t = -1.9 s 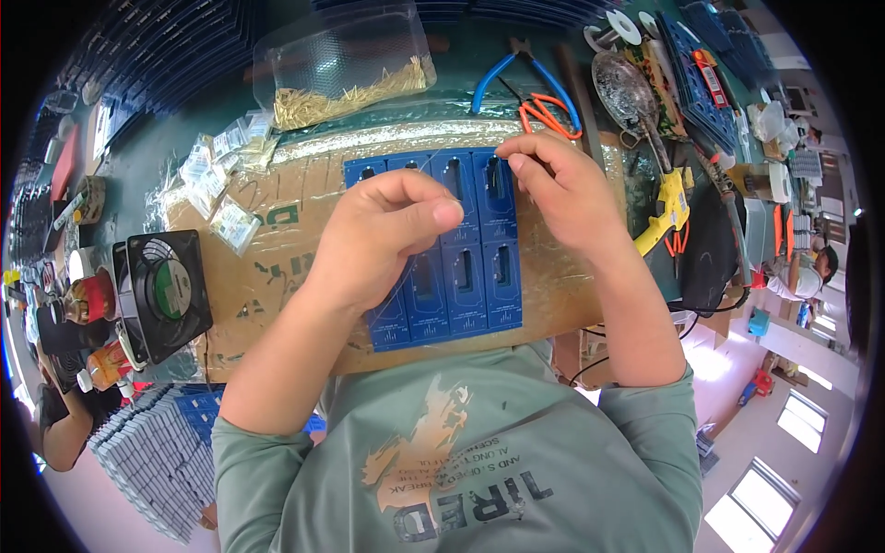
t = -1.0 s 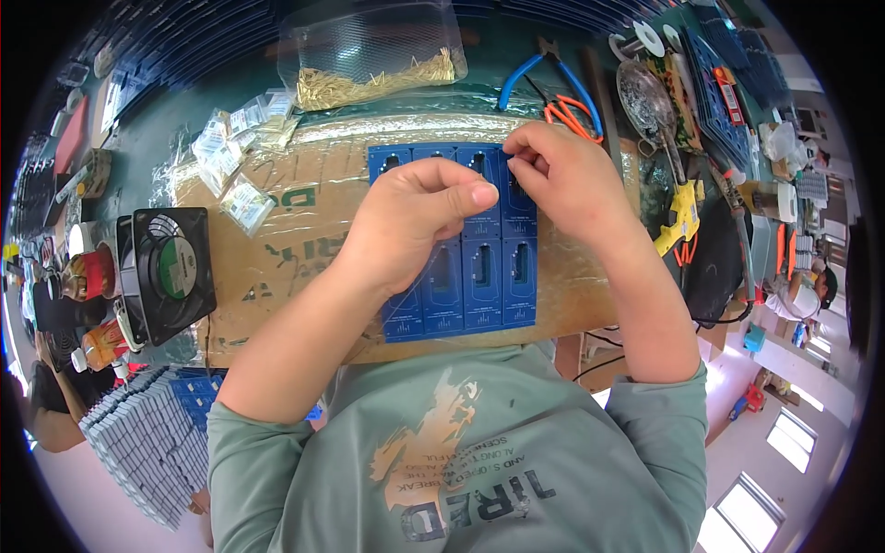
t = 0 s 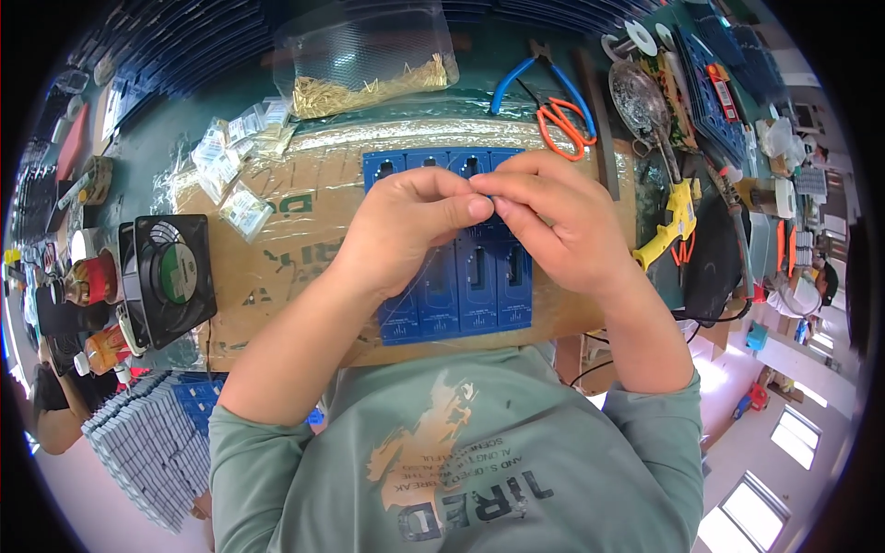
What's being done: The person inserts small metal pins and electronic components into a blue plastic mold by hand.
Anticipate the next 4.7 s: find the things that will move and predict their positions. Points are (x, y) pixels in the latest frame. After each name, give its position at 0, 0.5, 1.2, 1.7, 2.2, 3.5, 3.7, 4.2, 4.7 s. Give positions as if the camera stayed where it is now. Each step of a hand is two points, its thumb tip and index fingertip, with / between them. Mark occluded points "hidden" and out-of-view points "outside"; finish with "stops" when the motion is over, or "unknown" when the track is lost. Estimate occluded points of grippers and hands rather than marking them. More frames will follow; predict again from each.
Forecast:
thin silver wire: (393, 307) (396, 305) (401, 301) (406, 295) (402, 297) hidden hidden (390, 295) (390, 296)
small brass pin: (488, 196) (487, 199) (510, 168) (507, 166) hidden hidden hidden hidden hidden
left hand: (482, 202)/(479, 201) (491, 215)/(485, 213) (475, 193)/(470, 196) (465, 181)/(469, 189) (464, 177)/(471, 185) (442, 161)/(450, 162) (423, 146)/(428, 150) (432, 151)/(444, 151) (441, 158)/(453, 162)
right hand: (505, 206)/(484, 179) (502, 200)/(498, 189) (515, 165)/(518, 161) (517, 162)/(519, 158) (507, 178)/(514, 165) (500, 183)/(499, 183) (511, 180)/(511, 172) (484, 189)/(488, 190) (488, 186)/(489, 186)

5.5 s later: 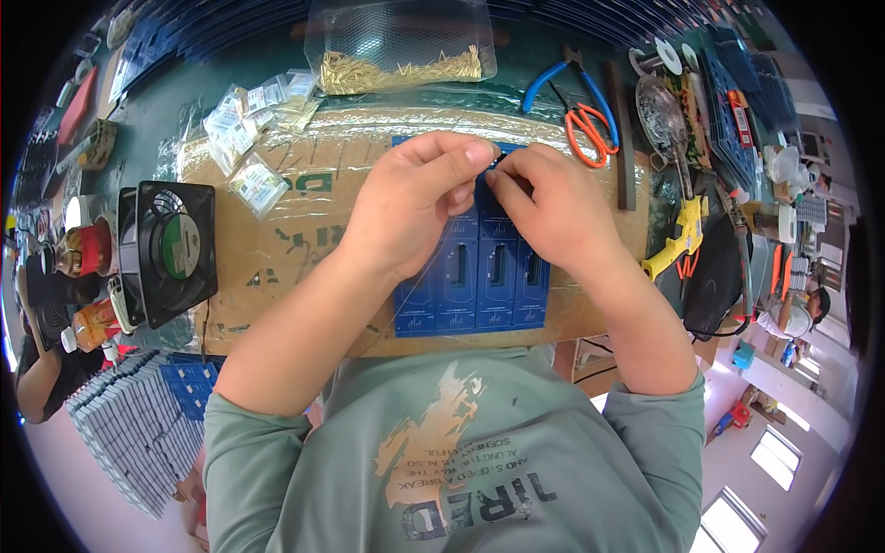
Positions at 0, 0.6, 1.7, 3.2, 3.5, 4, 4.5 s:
thin silver wire: (416, 281) (423, 280) (408, 284) (418, 284) (419, 285) (414, 286) (398, 281)
left hand: (474, 150)/(488, 154) (462, 146)/(476, 155) (464, 135)/(472, 142) (477, 161)/(489, 167) (483, 170)/(492, 174) (489, 170)/(494, 175) (461, 138)/(471, 140)
right hand: (497, 181)/(510, 180) (495, 173)/(502, 155) (510, 150)/(514, 150) (506, 191)/(504, 155) (502, 196)/(499, 161) (517, 178)/(516, 165) (511, 158)/(512, 155)

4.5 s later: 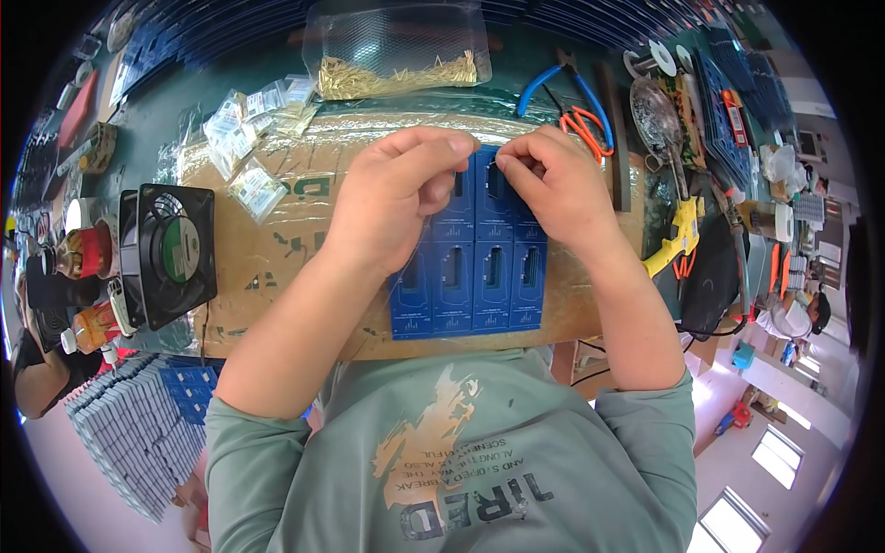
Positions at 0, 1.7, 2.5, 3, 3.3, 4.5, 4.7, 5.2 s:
small brass pin: hidden hidden hidden (474, 148) (490, 141) (508, 142) (495, 145) (462, 154)
right hand: (507, 161)/(509, 159) (503, 173)/(502, 162) (506, 195)/(495, 170) (480, 179)/(479, 162) (482, 162)/(473, 162) (516, 124)/(512, 123) (503, 136)/(496, 134) (477, 148)/(467, 140)

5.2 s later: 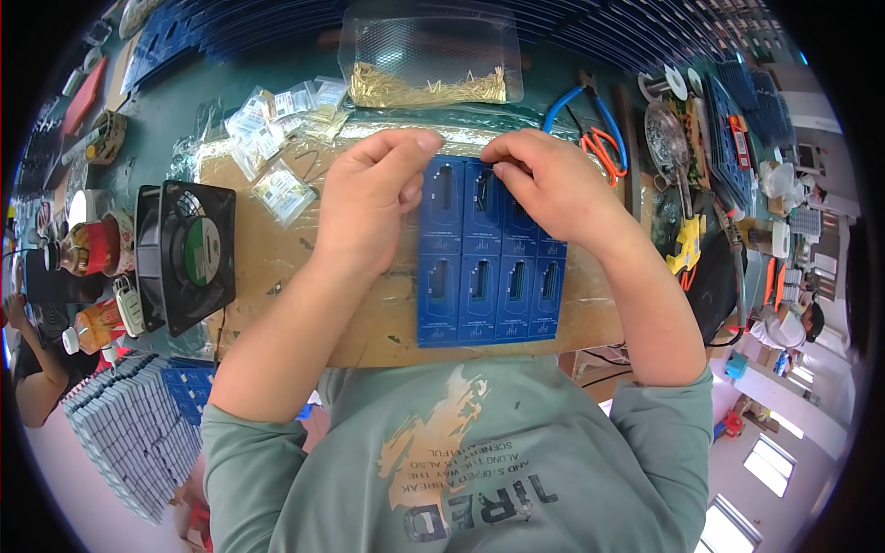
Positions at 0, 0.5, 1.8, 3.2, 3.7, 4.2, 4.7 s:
small brass pin: hidden hidden (454, 151) (481, 197) (483, 196) (482, 195) hidden
left hand: (423, 137)/(434, 144) (433, 136)/(438, 142) (440, 146)/(444, 147) (440, 137)/(440, 137) (440, 136)/(440, 139) (441, 136)/(442, 139) (448, 138)/(446, 139)
right hand: (504, 164)/(493, 155) (503, 165)/(492, 154) (460, 157)/(450, 169) (496, 199)/(499, 195) stops

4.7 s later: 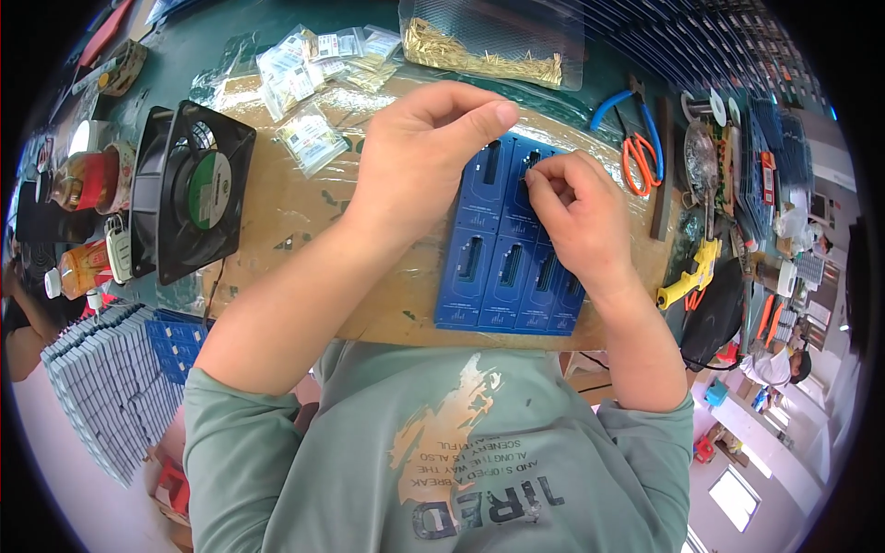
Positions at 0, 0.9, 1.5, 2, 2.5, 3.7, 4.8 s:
left hand: (510, 109)/(504, 111) (509, 110)/(503, 114) (512, 114)/(507, 117) (495, 112)/(515, 123) (527, 141)/(519, 164) (503, 102)/(501, 134) (463, 26)/(452, 15)
right hand: (536, 183)/(539, 176) (530, 185)/(534, 183) (559, 165)/(555, 152) (551, 190)/(542, 156) (536, 171)/(534, 137) (541, 156)/(540, 153) (544, 181)/(533, 155)

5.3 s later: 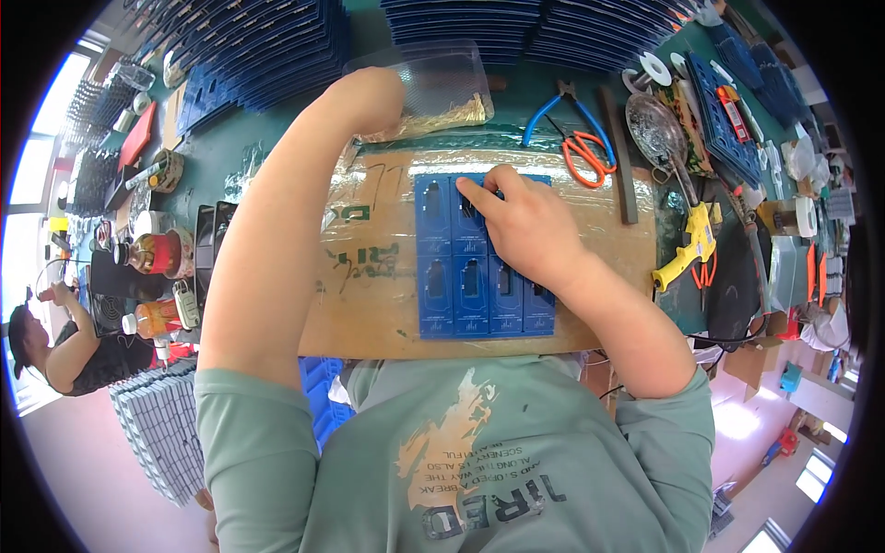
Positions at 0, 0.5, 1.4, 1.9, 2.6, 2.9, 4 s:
small brass pin: hidden hidden (451, 203) (470, 178) (444, 198) stops
left hand: (384, 125)/(383, 117) (388, 101)/(385, 103) (441, 209)/(436, 209) (426, 193)/(429, 197) (432, 198)/(435, 198) (435, 200)/(438, 201) (403, 174)/(408, 177)
right hand: (493, 210)/(469, 189) (489, 213)/(471, 194) (455, 205)/(458, 203) (477, 174)/(473, 173) (448, 199)/(452, 186) (448, 197)/(452, 184) (448, 205)/(457, 201)

